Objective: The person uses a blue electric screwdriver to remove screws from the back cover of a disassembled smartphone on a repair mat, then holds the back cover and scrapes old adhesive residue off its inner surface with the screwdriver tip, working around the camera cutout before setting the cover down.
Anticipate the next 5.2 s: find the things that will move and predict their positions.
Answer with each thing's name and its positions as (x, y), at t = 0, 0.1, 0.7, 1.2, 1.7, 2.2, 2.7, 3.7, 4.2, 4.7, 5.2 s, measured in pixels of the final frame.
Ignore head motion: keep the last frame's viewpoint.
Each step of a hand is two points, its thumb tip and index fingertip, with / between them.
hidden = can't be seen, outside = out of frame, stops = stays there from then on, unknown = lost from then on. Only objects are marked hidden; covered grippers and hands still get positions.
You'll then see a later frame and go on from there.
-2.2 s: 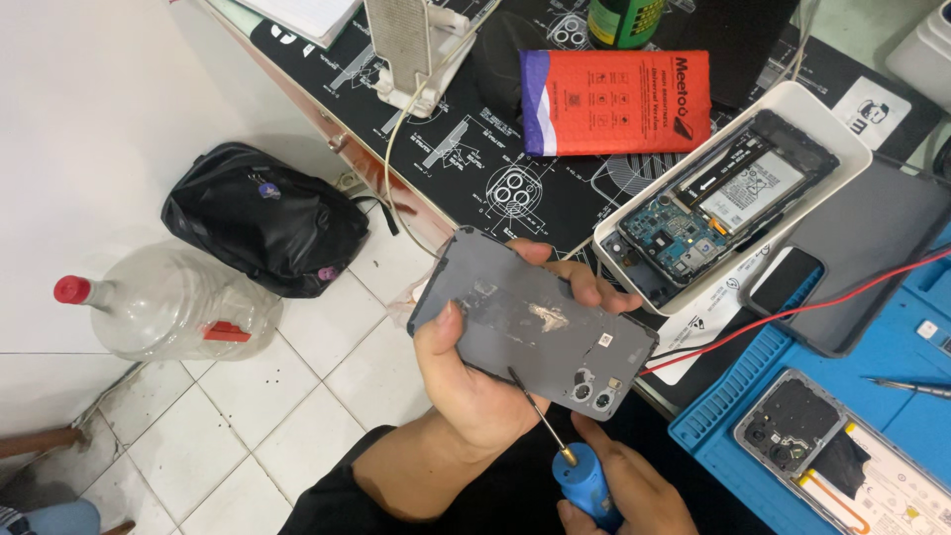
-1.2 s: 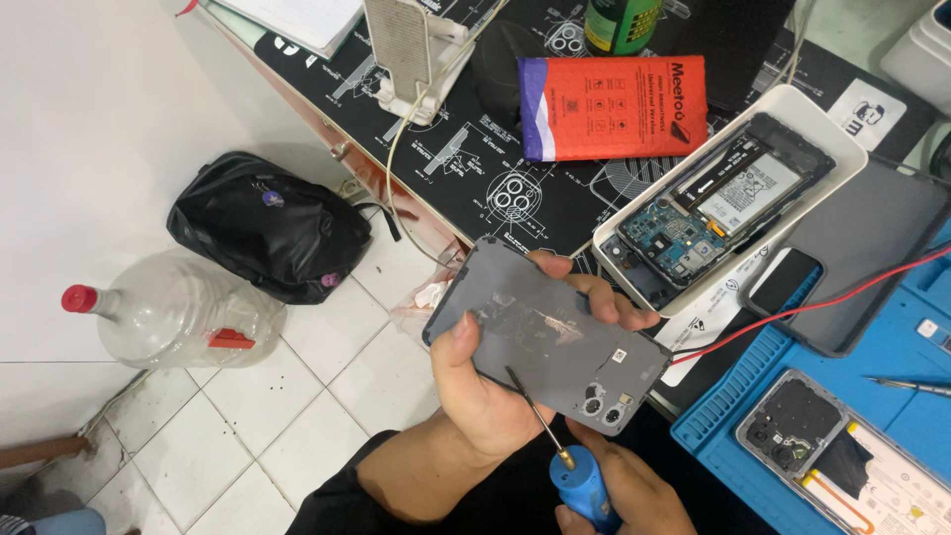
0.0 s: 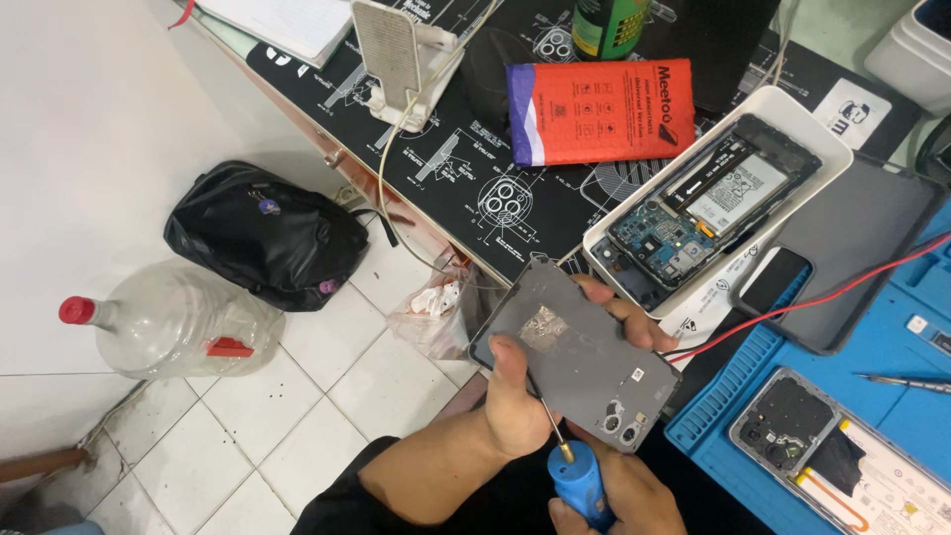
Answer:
gray phone back cover: (575, 354) (579, 355) (555, 343) (553, 341) (568, 338) (579, 347) (584, 355) (588, 358) (587, 353) (570, 355) (574, 361)
left hand: (488, 344)/(607, 300) (485, 346)/(619, 303) (422, 298)/(552, 281) (407, 302)/(565, 288) (459, 308)/(580, 289) (469, 331)/(584, 300) (477, 316)/(591, 298) (481, 309)/(603, 299) (467, 303)/(616, 294) (443, 309)/(575, 248) (483, 318)/(561, 263)
right hand: (561, 495)/(577, 415) (561, 492)/(581, 414) (569, 505)/(579, 417) (561, 503)/(574, 420) (562, 502)/(577, 418) (564, 504)/(577, 418) (563, 496)/(581, 419) (559, 489)/(583, 420) (551, 486)/(578, 417) (566, 487)/(606, 444) (571, 487)/(603, 443)

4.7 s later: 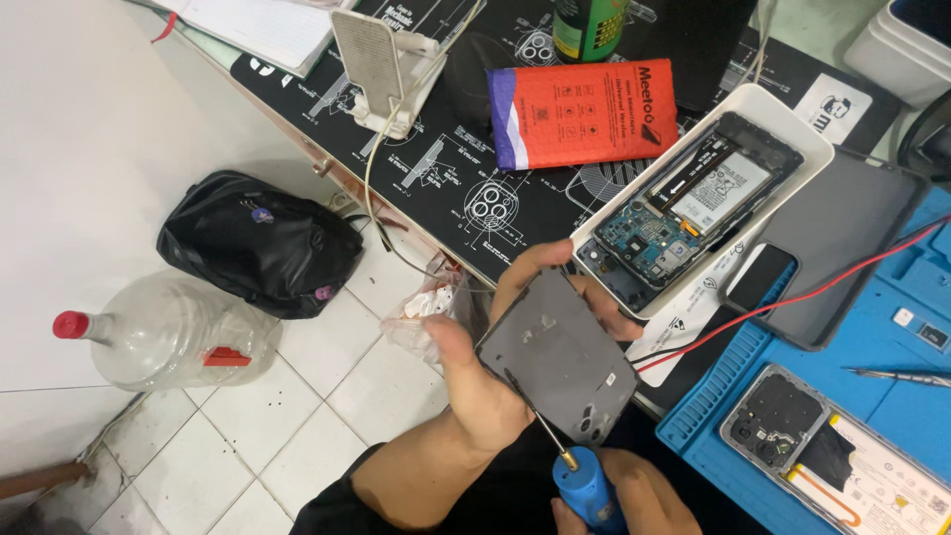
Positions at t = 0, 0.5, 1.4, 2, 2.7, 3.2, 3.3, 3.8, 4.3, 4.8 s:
gray phone back cover: (557, 358) (561, 365) (569, 379) (563, 374) (560, 375) (558, 378) (556, 379) (550, 378) (545, 369) (542, 366)
blue electric screwdriver: (585, 486) (585, 489) (586, 493) (583, 490) (579, 485) (576, 486) stops
left hand: (429, 317)/(560, 251) (469, 324)/(546, 267) (472, 336)/(578, 294) (463, 335)/(563, 284) (459, 336)/(566, 285) (449, 345)/(562, 294) (441, 344)/(563, 298) (414, 340)/(566, 300) (471, 335)/(539, 284) (472, 341)/(515, 285)
right hand: (563, 489)/(601, 444) (568, 488)/(598, 444) (566, 487)/(595, 452) (562, 488)/(588, 449) (556, 486)/(583, 447) (553, 484)/(577, 450) (554, 484)/(578, 450) (548, 484)/(572, 444) (544, 475)/(568, 443) (551, 474)/(576, 437)

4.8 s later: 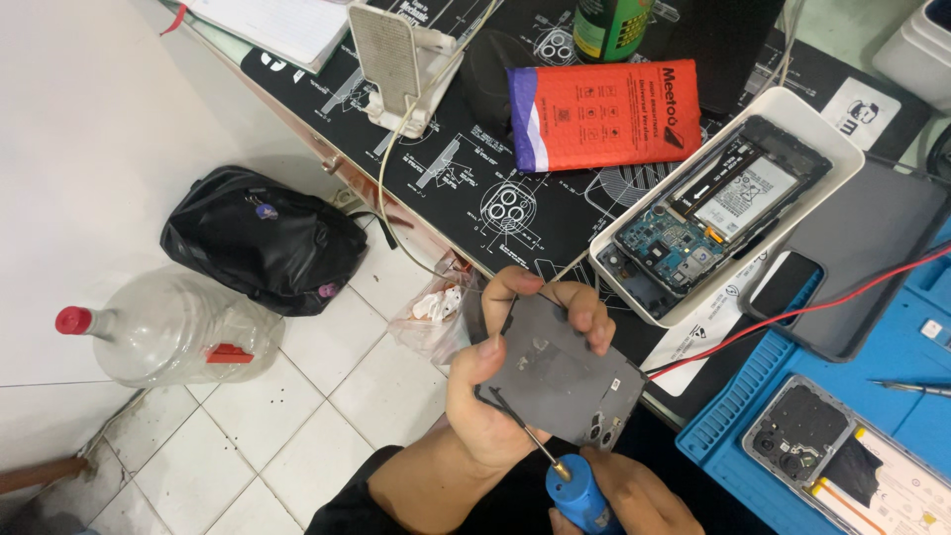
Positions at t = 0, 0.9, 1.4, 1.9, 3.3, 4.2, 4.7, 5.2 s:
gray phone back cover: (560, 373) (551, 371) (549, 373) (544, 361) (764, 216) stops
blue electric screwdriver: (580, 493) (581, 493) (579, 494) (606, 518) (700, 435) (819, 446) (909, 455) (906, 419)
left hand: (489, 347)/(533, 290) (478, 336)/(521, 286) (476, 338)/(521, 286) (493, 339)/(526, 246) (642, 428)/(628, 413) (653, 405)/(656, 373) (640, 424)/(615, 414) (657, 398)/(668, 369)
right hand: (561, 481)/(587, 444) (561, 480)/(586, 449) (559, 474)/(582, 451) (589, 518)/(594, 495) (699, 453)/(720, 446) (719, 430)/(710, 401) (755, 479)/(738, 417) (741, 431)/(736, 391)

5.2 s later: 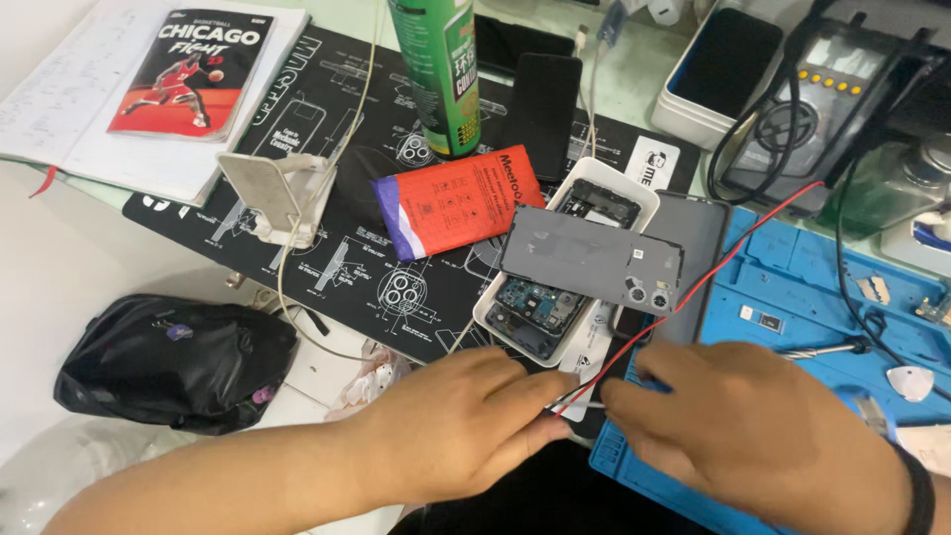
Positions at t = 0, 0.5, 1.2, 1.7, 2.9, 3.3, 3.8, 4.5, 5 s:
blue electric screwdriver: (743, 392) (777, 393) (761, 432) (752, 464) (718, 444) (723, 475) (726, 491) (727, 429) (720, 488)
left hand: (551, 432)/(554, 404) (529, 442)/(511, 444) (544, 459)/(546, 394) (542, 484)/(521, 467) (564, 468)/(566, 435) (541, 509)/(526, 489) (538, 519)/(522, 501) (560, 454)/(565, 378) (531, 530)/(496, 507)
right hand: (638, 437)/(625, 404) (657, 442)/(619, 402) (651, 453)/(636, 418) (650, 499)/(628, 458) (663, 478)/(644, 439) (689, 510)/(648, 469) (693, 497)/(659, 477) (675, 467)/(657, 421) (674, 508)/(645, 476)

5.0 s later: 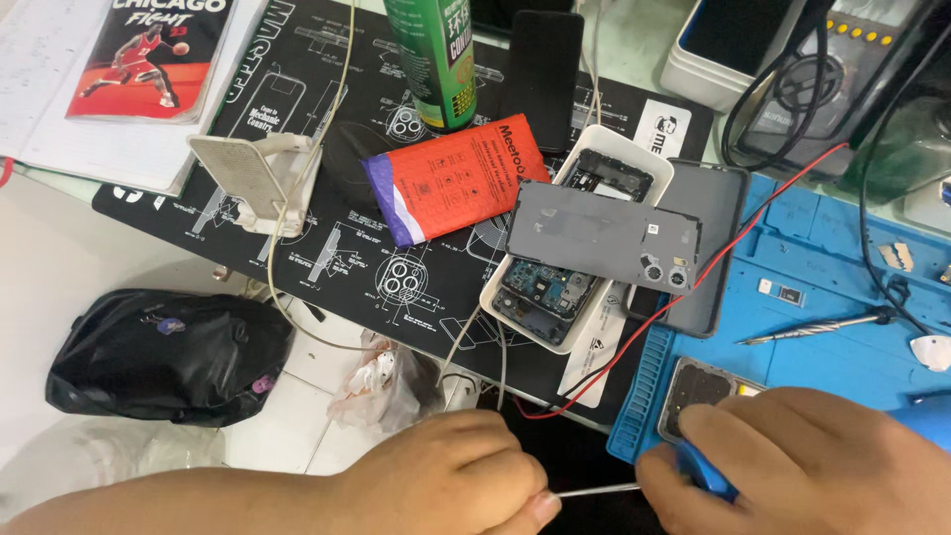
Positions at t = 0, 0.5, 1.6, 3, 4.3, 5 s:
blue electric screwdriver: (743, 468) (750, 488) (740, 468) (747, 463) (751, 412) (741, 457)
left hand: (549, 519)/(512, 497) outside/(506, 516) (544, 519)/(511, 504) (554, 512)/(525, 505) (537, 495)/(522, 390) (532, 513)/(511, 491)
right hand: (694, 488)/(665, 459) (687, 470)/(691, 470) (694, 463)/(668, 454) (706, 472)/(679, 457) (707, 449)/(688, 406) (696, 449)/(668, 445)

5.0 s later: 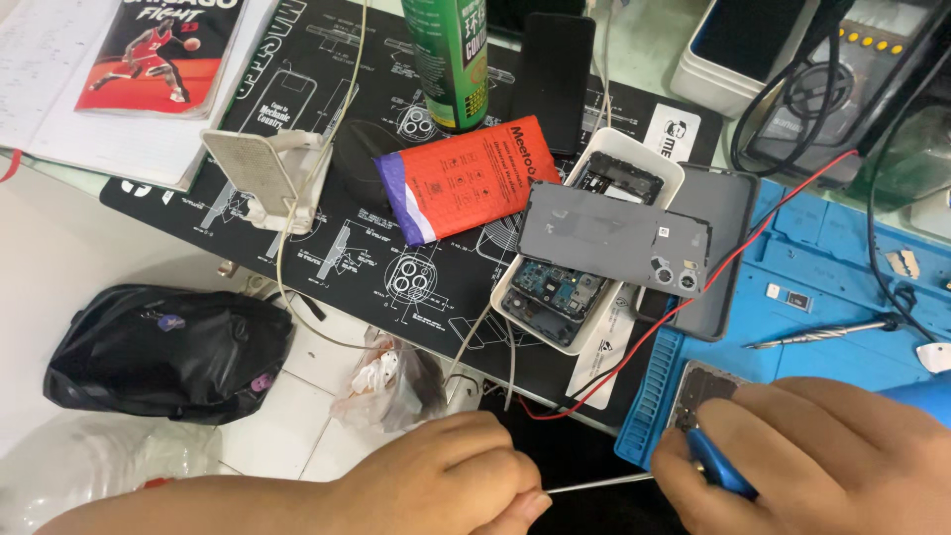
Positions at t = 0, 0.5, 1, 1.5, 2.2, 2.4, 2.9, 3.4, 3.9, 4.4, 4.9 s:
blue electric screwdriver: (750, 461) (756, 474) (763, 486) (765, 454) (617, 473) (551, 483) (436, 505) (339, 523) (346, 528) (354, 533) outside
left hand: (539, 514)/(518, 492) (538, 515)/(509, 500) (540, 526)/(514, 506) (549, 508)/(534, 472) (586, 409)/(615, 381) (542, 407)/(581, 389) outside outside/(452, 534) outside outside outside
right hand: (704, 452)/(677, 448) (701, 453)/(679, 465) (708, 466)/(684, 473) (716, 461)/(693, 442) (603, 421)/(604, 398) (566, 441)/(570, 421) outside/(661, 534) outside outside/(628, 533) outside outside

